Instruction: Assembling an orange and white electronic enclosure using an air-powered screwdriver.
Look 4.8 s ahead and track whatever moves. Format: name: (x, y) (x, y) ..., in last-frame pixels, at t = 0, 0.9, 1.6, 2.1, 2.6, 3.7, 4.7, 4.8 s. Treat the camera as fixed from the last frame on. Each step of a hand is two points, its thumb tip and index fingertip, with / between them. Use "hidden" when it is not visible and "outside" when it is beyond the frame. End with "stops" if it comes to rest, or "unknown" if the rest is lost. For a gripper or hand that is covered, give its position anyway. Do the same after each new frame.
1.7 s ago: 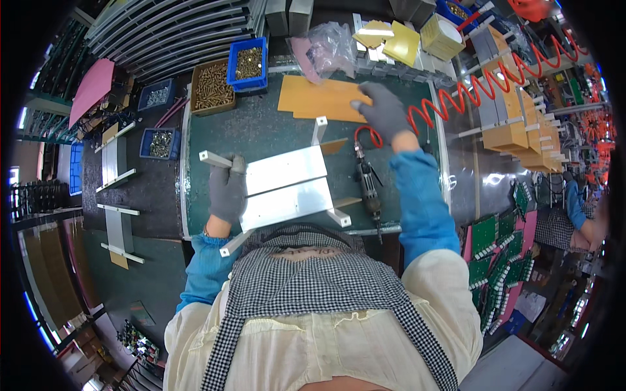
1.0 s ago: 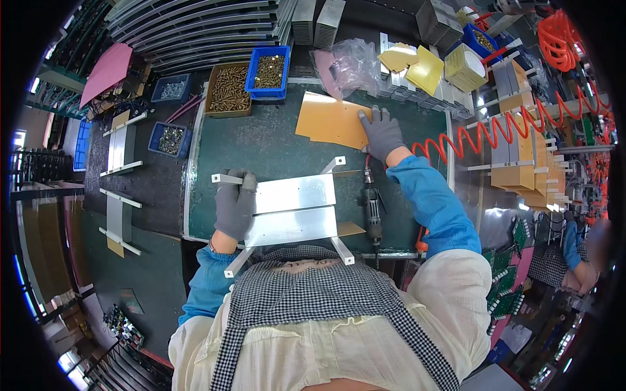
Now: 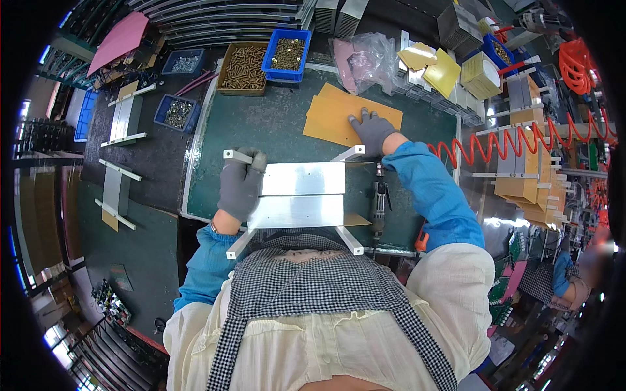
aluminium heatsink assembly with white legs: (299, 195) (300, 193) (301, 193) (320, 173) (298, 215) (300, 197) (301, 189) (302, 189)
orange insulating sheet: (350, 117) (342, 118) (322, 227) (295, 256) (303, 186) (306, 189) (310, 183) (310, 182)
left hand: (263, 157)/(260, 159) (262, 155)/(259, 154) (264, 155)/(260, 154) (264, 155)/(260, 154) (266, 166)/(263, 156) (261, 182)/(266, 173) (267, 174)/(263, 164) (267, 173)/(263, 165)
right hand: (365, 143)/(353, 112) (369, 130)/(371, 120) (354, 230)/(358, 198) (359, 298)/(351, 281) (363, 200)/(359, 184) (348, 180)/(342, 170) (349, 181)/(343, 165) (348, 180)/(343, 164)

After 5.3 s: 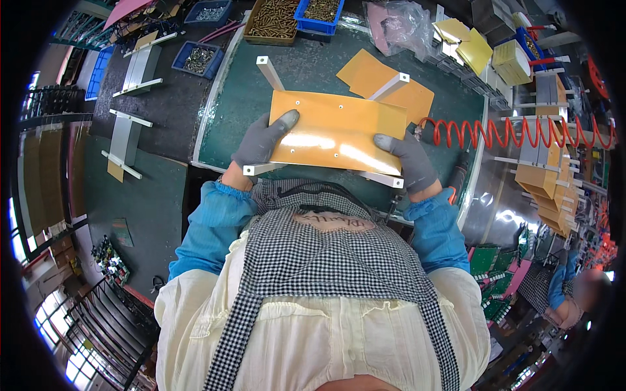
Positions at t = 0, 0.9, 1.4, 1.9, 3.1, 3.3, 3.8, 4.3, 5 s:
orange insulating sheet: (337, 131) (341, 127) (325, 128) (331, 135) (361, 137) (351, 135) (340, 133) stops
pneumatic screwdriver: (401, 195) (401, 195) (401, 195) (401, 195) (491, 233) (482, 223) (441, 155) (433, 105) (406, 60)
left hand: (294, 113)/(290, 118) (296, 110)/(293, 113) (281, 110)/(284, 113) (296, 99)/(315, 92) (331, 104)/(340, 103) (333, 93)/(341, 104) (328, 83)/(329, 106) (318, 98)/(330, 93) (322, 92)/(337, 90)
right hand: (382, 138)/(370, 123) (408, 120)/(414, 104) (347, 141)/(338, 123) (347, 141)/(338, 123) (493, 232)/(519, 203) (506, 240)/(553, 197) (425, 124)/(473, 96) (381, 70)/(425, 56) (350, 54)/(380, 32)

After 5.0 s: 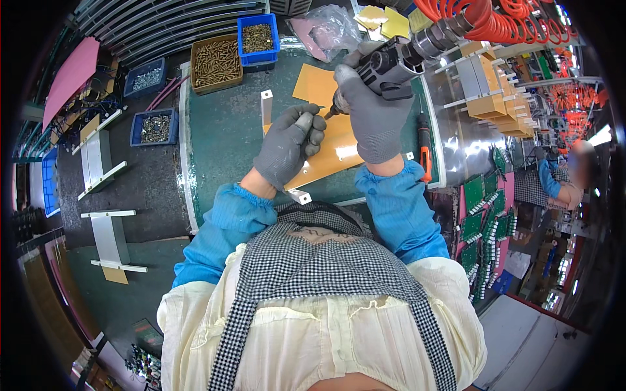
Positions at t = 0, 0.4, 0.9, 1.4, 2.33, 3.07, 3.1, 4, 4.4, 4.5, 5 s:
aluminium heatsink assembly with white legs: (330, 152) (334, 147) (334, 147) (278, 145) (277, 147) (335, 147) (335, 147) (325, 152) (318, 150) stops
orange insulating sheet: (335, 147) (347, 139) (349, 143) (284, 136) (281, 136) (344, 144) (344, 145) (334, 148) (325, 146) stops
pneumatic screwdriver: (386, 68) (429, 74) (416, 87) (368, 88) (334, 74) (433, 111) (434, 111) (418, 140) (412, 136) (410, 134) (411, 129)
left hand: (309, 114)/(318, 108) (323, 123)/(331, 120) (332, 134)/(337, 128) (340, 150)/(345, 144) (333, 144)/(340, 142) (312, 111)/(324, 123) (314, 112)/(325, 125) (292, 131)/(308, 128) (315, 191)/(281, 154) (310, 183)/(279, 153) (305, 179)/(281, 154)
right hand: (341, 76)/(360, 51) (394, 60)/(411, 30) (393, 78)/(406, 52) (326, 84)/(340, 54) (283, 89)/(296, 53) (415, 95)/(438, 67) (418, 94)/(440, 65) (382, 136)/(407, 109) (379, 136)/(403, 106) (377, 138)/(400, 107) (375, 132)/(397, 104)

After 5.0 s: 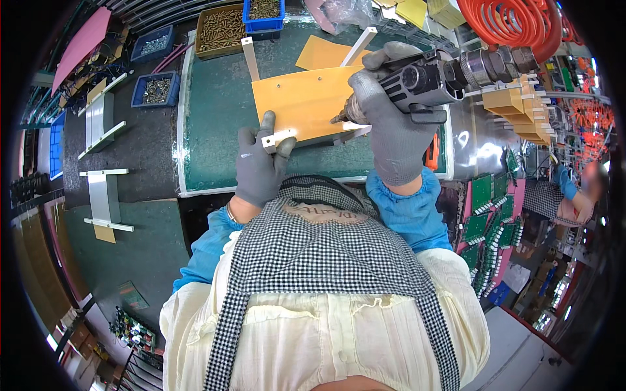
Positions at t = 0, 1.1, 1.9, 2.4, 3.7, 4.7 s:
aluminium heatsink assembly with white legs: (308, 110) (308, 115) (307, 114) (307, 114) (290, 119) (300, 128)
orange insulating sheet: (311, 104) (308, 105) (303, 103) (303, 103) (279, 104) (314, 118)
pneumatic screwdriver: (406, 88) (400, 80) (422, 93) (398, 88) (343, 68) (418, 95)
left hand: (291, 142)/(269, 113) (291, 140)/(272, 116) (242, 125)/(258, 115) (287, 126)/(290, 117) (274, 124)/(269, 122) (262, 117)/(275, 118)
right hand: (359, 82)/(385, 51) (346, 82)/(368, 52) (397, 70)/(422, 32) (374, 63)/(396, 21) (280, 82)/(297, 43) (369, 91)/(364, 93)

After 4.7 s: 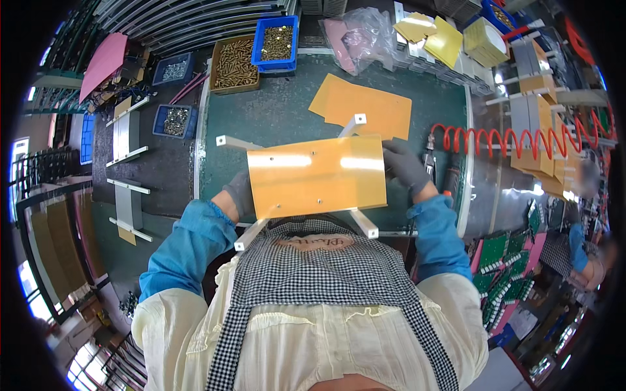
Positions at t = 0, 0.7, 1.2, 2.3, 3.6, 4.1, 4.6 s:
aluminium heatsink assembly with white legs: (305, 181) (306, 159) (294, 139) (264, 135) (271, 136) (272, 139) (196, 202)
orange insulating sheet: (317, 176) (319, 167) hidden (335, 149) (336, 145) (338, 141) hidden
orange insulating sheet: (367, 108) (367, 108) (367, 108) (381, 108) (326, 200) (458, 201) (290, 128)
left hand: (268, 166)/(282, 167) (258, 123)/(276, 125) (209, 118)/(229, 123) (191, 108)/(203, 90) (221, 103)/(230, 99) (221, 104)/(229, 94) (175, 156)/(201, 126)
right hand: (381, 148)/(377, 147) (356, 134)/(342, 133) (344, 162)/(339, 144) (413, 119)/(418, 108) (352, 218)/(349, 180) (447, 250)/(449, 236) (237, 200)/(229, 190)

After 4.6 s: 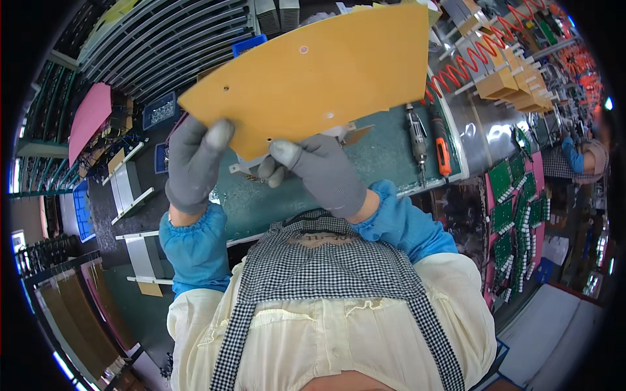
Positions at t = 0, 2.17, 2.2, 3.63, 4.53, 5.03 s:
orange insulating sheet: (313, 80) (288, 118) stops
pneumatic screwdriver: (417, 139) (417, 142) (417, 142) (414, 125) (376, 138) (435, 88)
left hand: (217, 123)/(232, 104) (180, 163)/(177, 157) (180, 159)/(176, 154) (177, 174)/(175, 162) (255, 200)/(273, 199) (204, 193)/(217, 169)
right hand: (283, 149)/(270, 150) (401, 101)/(396, 101) (403, 106)/(398, 106) (408, 136)/(415, 126) (335, 166)/(326, 105) (440, 82)/(433, 30)

